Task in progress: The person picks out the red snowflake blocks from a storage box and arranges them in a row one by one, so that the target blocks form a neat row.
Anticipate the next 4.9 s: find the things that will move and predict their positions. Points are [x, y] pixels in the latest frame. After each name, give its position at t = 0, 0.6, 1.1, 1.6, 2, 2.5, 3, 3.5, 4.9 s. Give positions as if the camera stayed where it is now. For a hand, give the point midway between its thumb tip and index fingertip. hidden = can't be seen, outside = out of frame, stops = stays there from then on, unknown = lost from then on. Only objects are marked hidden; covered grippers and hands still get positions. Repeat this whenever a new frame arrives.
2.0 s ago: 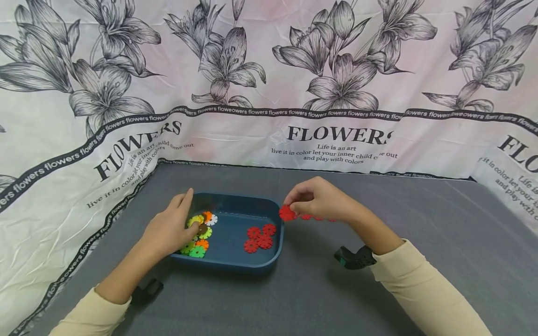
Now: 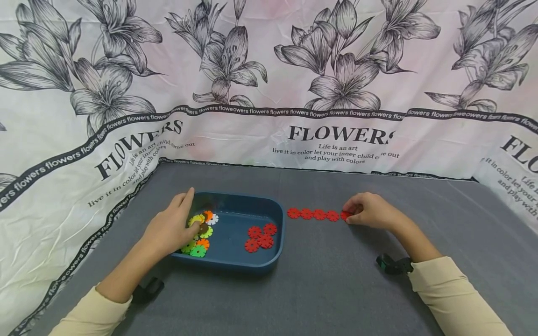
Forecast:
right hand: [348, 217] [346, 217] [346, 217] [334, 212] [298, 210] [254, 235] [252, 247] [257, 246] [251, 242]

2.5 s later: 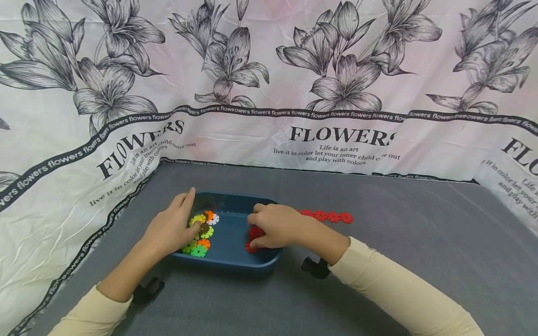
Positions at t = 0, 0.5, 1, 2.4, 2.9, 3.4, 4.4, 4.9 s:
red snowflake block: [255, 232] [251, 240] [254, 241] [252, 237] [246, 232] [247, 229] [281, 215] [322, 208]
right hand: [255, 235] [253, 247] [258, 247] [252, 243] [246, 231] [250, 225] [286, 212] [326, 206]

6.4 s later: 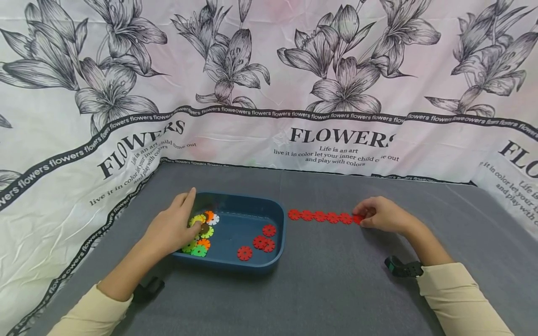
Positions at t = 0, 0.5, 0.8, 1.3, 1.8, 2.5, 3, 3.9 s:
right hand: [359, 220] [359, 219] [358, 219] [359, 219] [359, 219] [354, 212] [295, 217] [244, 255]

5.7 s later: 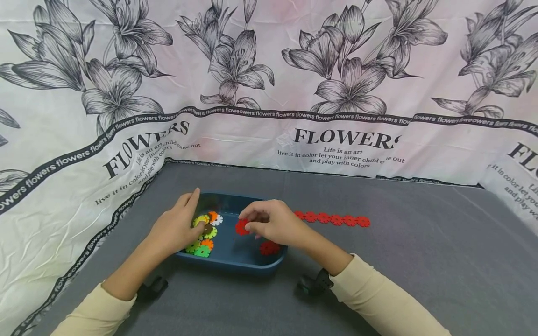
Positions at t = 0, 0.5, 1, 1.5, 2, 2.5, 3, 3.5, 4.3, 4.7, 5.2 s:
red snowflake block: [243, 227] [264, 219] [288, 213] [324, 212] [364, 210] [379, 222] [376, 222] stops
right hand: [247, 224] [269, 216] [293, 210] [328, 209] [368, 207] [382, 220] [378, 224] stops

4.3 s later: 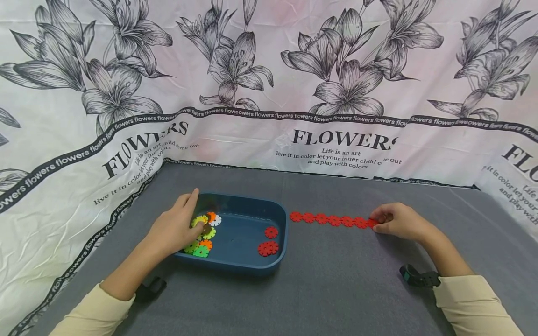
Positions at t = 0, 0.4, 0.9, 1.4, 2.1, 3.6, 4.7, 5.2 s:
red snowflake block: [265, 249] [265, 249] [265, 249] [265, 249] [265, 249] hidden [255, 235] [275, 223]
right hand: [375, 225] [375, 225] [375, 226] [357, 218] [263, 245] [264, 241] [257, 233] [278, 222]

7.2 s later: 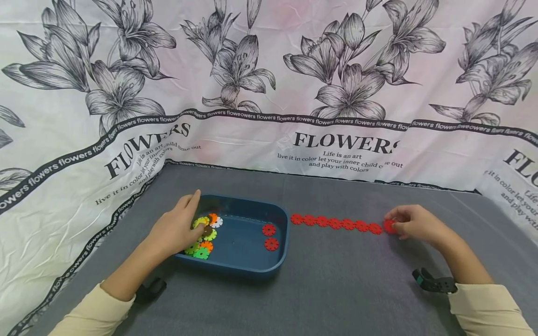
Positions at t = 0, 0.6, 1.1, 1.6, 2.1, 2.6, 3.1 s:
right hand: [392, 224] [389, 231] [390, 231] [389, 232] [388, 232] [365, 222] [289, 228]

